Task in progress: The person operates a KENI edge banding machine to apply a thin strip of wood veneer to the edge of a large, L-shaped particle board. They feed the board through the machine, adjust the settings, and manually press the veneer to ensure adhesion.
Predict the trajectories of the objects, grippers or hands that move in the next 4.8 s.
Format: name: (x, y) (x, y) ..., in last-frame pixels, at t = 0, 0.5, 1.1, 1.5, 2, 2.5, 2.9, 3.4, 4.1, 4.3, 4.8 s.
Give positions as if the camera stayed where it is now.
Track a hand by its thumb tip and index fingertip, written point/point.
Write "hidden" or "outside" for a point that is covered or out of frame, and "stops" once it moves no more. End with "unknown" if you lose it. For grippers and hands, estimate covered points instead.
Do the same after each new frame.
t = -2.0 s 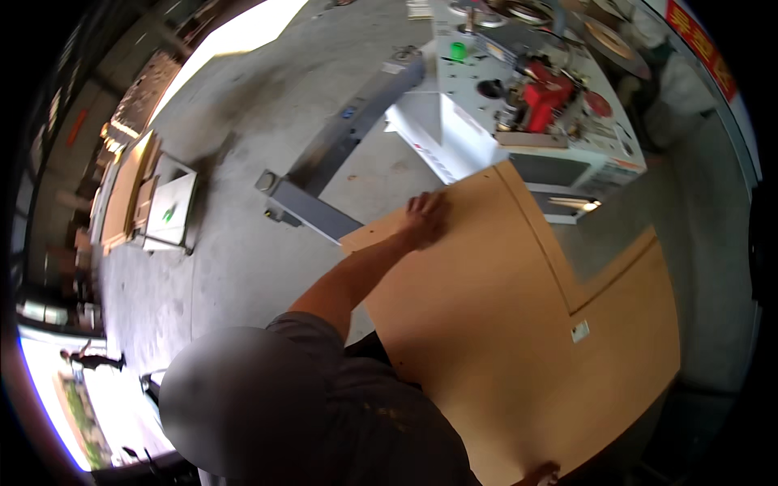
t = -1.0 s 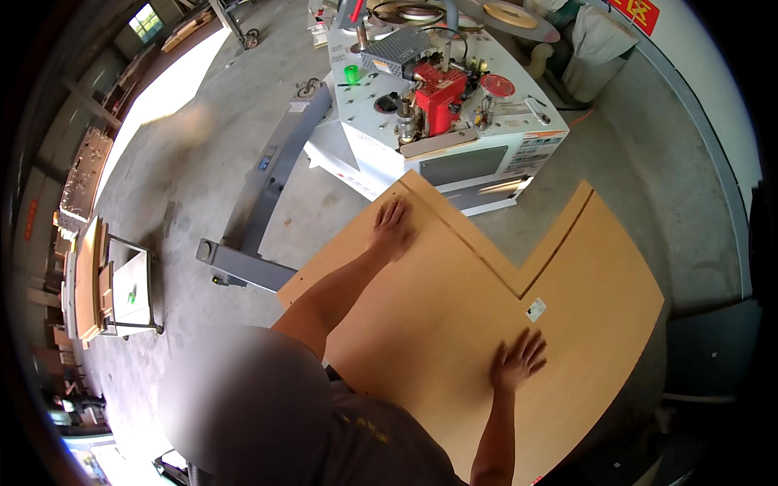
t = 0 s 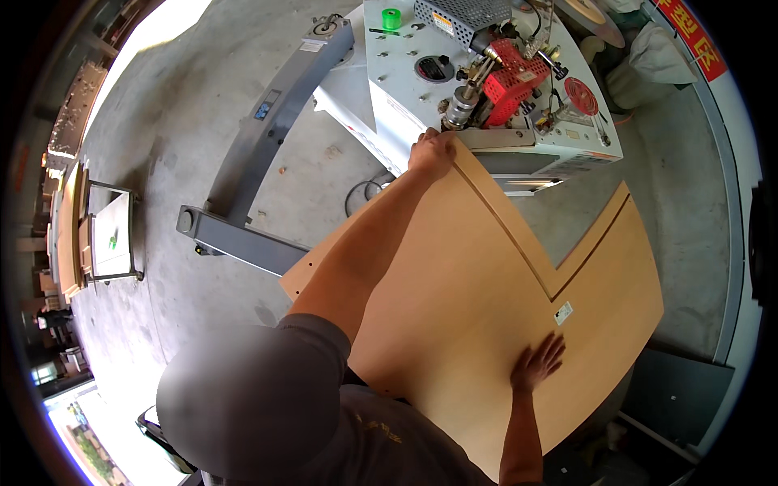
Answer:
large L-shaped particle board: (480, 316) (471, 277) (466, 263) (464, 272) (488, 307) (484, 307) (484, 303) (482, 305) (487, 295) stops
left hand: (448, 149)/(450, 133) (471, 150)/(465, 144) (458, 148)/(444, 124) (461, 148)/(438, 118) (445, 146)/(423, 116) (451, 147)/(426, 115) (454, 143)/(431, 111) (456, 143)/(432, 109) (470, 135)/(430, 96) (470, 133)/(429, 95) (457, 131)/(430, 102)
right hand: (528, 345)/(553, 334) (548, 336)/(570, 322) (546, 308)/(567, 289) (544, 306)/(563, 288) (549, 322)/(571, 307) unknown

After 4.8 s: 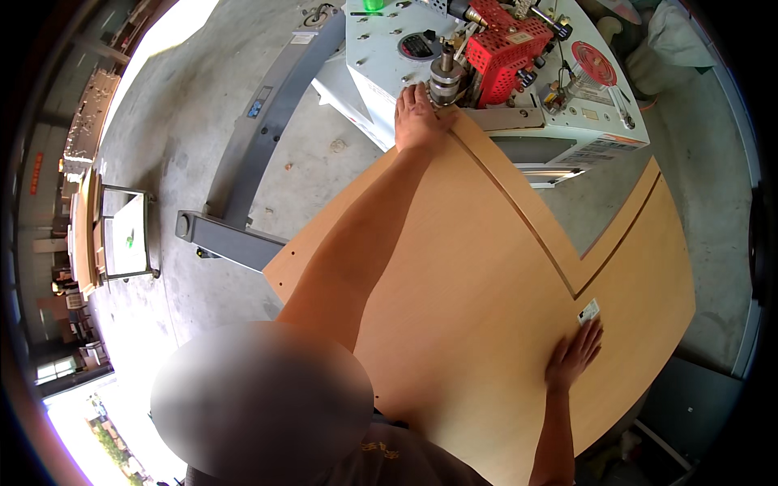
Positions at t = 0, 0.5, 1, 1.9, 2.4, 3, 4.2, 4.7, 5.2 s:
large L-shaped particle board: (490, 304) (488, 307) (490, 309) (482, 294) (477, 282) (466, 265) (448, 260) (439, 251) (434, 252)
left hand: (453, 115)/(420, 84) (444, 122)/(432, 111) (435, 120)/(422, 108) (411, 102)/(404, 101) (423, 111)/(424, 86) (427, 99)/(427, 98) (441, 142)/(422, 102) (435, 135)/(418, 95) unknown

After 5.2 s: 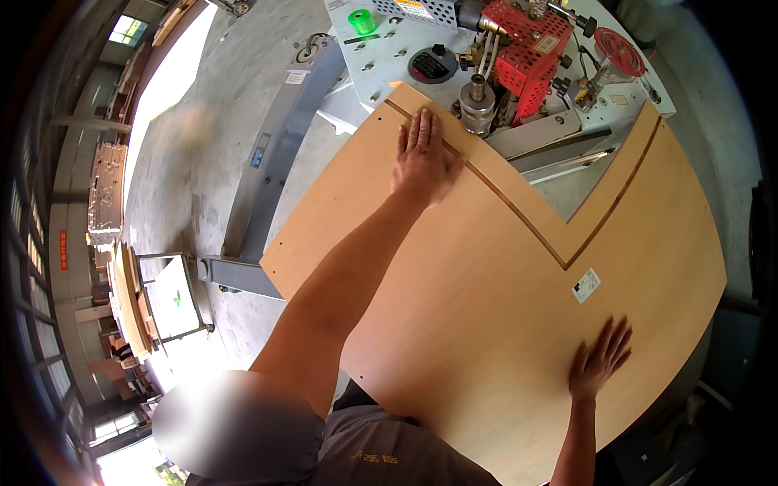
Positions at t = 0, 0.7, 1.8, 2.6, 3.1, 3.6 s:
large L-shaped particle board: (489, 279) (478, 269) (457, 245) (442, 227) (436, 218) (423, 205)
right hand: (585, 342)/(614, 319) (575, 338)/(606, 317) (546, 336)/(582, 319) (516, 331)/(556, 319) (490, 324)/(532, 320) (455, 312)/(495, 291)

